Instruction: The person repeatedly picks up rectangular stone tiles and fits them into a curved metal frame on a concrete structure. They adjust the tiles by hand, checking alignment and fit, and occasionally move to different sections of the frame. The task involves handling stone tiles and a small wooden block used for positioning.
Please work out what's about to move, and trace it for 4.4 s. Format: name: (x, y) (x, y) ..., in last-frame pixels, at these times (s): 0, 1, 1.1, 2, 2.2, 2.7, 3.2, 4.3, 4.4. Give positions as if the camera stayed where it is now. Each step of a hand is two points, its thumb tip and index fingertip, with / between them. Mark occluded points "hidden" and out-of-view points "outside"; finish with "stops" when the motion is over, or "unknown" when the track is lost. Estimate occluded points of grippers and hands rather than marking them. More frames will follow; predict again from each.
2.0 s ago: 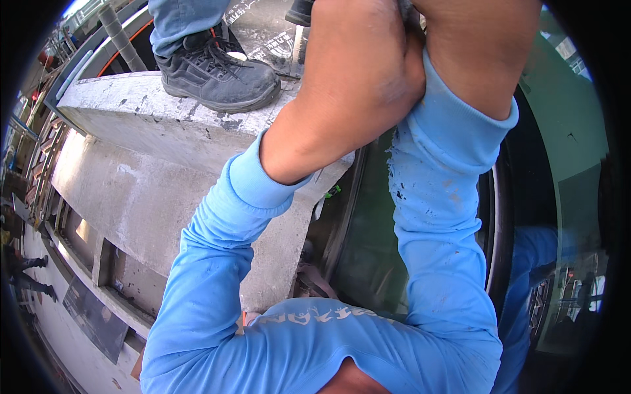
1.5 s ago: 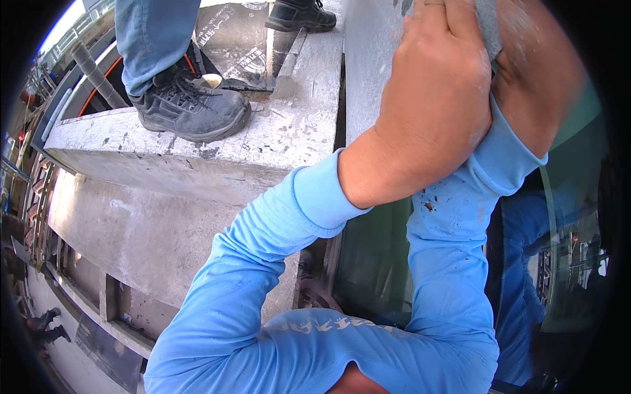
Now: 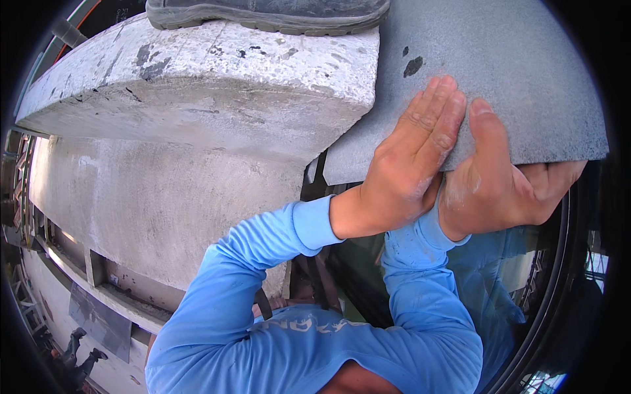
dark granite slab with grey back: (483, 69) (425, 111) (422, 107) (403, 63) (406, 71) (401, 47) (412, 49) (324, 169) (323, 170)
left hand: (442, 153)/(459, 96) (394, 163)/(386, 126) (390, 162)/(382, 127) outside unknown
right hand: (489, 109)/(503, 92) (408, 124)/(427, 122) (400, 124)/(419, 124) (362, 145)/(417, 113) (354, 145)/(407, 121) (348, 139)/(402, 120) (332, 152)/(380, 127) (369, 123)/(394, 114) (369, 122)/(394, 113)

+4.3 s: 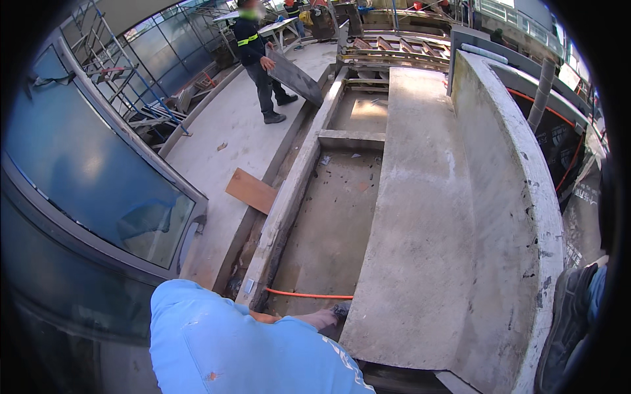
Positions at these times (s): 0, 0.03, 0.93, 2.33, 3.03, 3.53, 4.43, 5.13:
dark granite slab with grey back: (456, 383) (455, 383) outside outside hidden hidden (509, 377) (508, 374)
left hand: (279, 327)/(263, 331) (284, 325)/(268, 329) (397, 241)/(431, 214) unknown
right hand: outside outside outside (480, 374)/outside (478, 383)/outside unknown

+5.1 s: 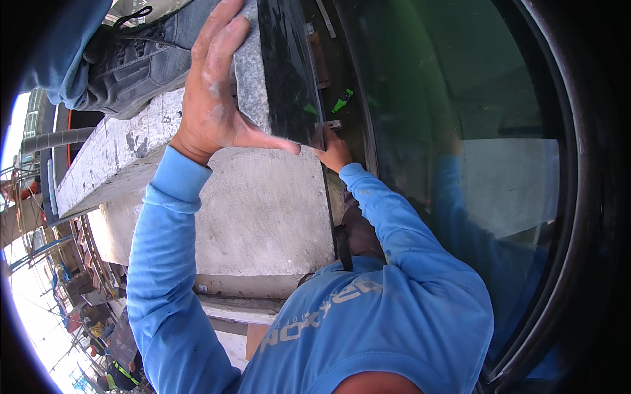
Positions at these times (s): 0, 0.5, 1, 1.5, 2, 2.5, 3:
dark granite slab with grey back: (284, 64) (281, 33) (278, 33) (281, 38) (271, 42) (259, 50) (256, 52)
left hand: (288, 149)/(245, 17) (290, 153)/(249, 24) (281, 155)/(239, 32) (285, 154)/(237, 28) (270, 172)/(276, 38) (187, 189)/(243, 57) (199, 170)/(244, 56)

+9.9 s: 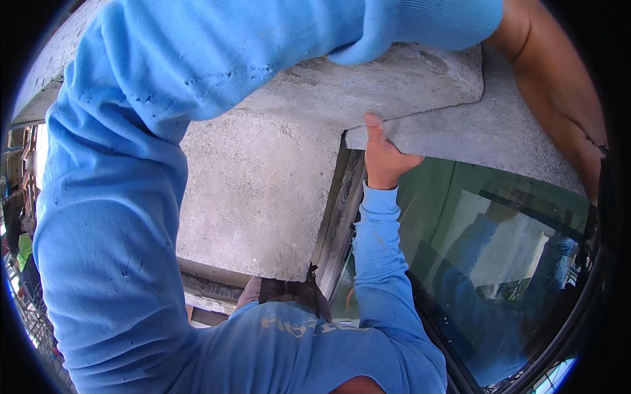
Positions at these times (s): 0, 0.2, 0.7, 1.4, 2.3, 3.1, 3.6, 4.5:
dark granite slab with grey back: (503, 128) (509, 118) (502, 116) (497, 122) (495, 101) (487, 93) (483, 111) (486, 116)
left hand: (584, 186)/(570, 115) (587, 177)/(569, 98) unknown
right hand: (362, 114)/(397, 116) (403, 117)/(390, 139) (395, 122)/(393, 128) (419, 111)/(419, 114) (416, 94)/(413, 97) (403, 87)/(417, 85) (392, 95)/(403, 95) (398, 111)/(406, 113)

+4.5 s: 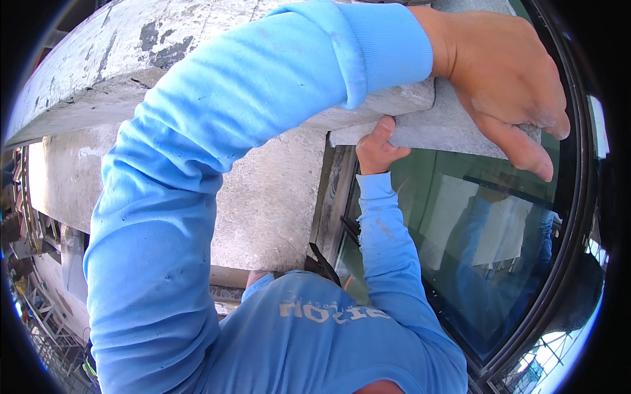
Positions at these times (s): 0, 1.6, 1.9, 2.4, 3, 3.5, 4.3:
dark granite slab with grey back: (449, 118) outside (455, 25) (396, 24) (363, 25) (349, 22) (338, 21)
left hand: (537, 186)/(536, 125) (528, 159)/(496, 88) (516, 163)/(486, 89) (505, 205)/(489, 99) (531, 217)/(496, 101) (475, 215)/(494, 98) (502, 200)/(495, 118)
right hand: (377, 116)/(384, 116) (334, 104)/(384, 88) (331, 124)/(380, 90) (335, 135)/(338, 115) (321, 143)/(333, 125) (316, 138)/(324, 130) (316, 142)/(324, 138)

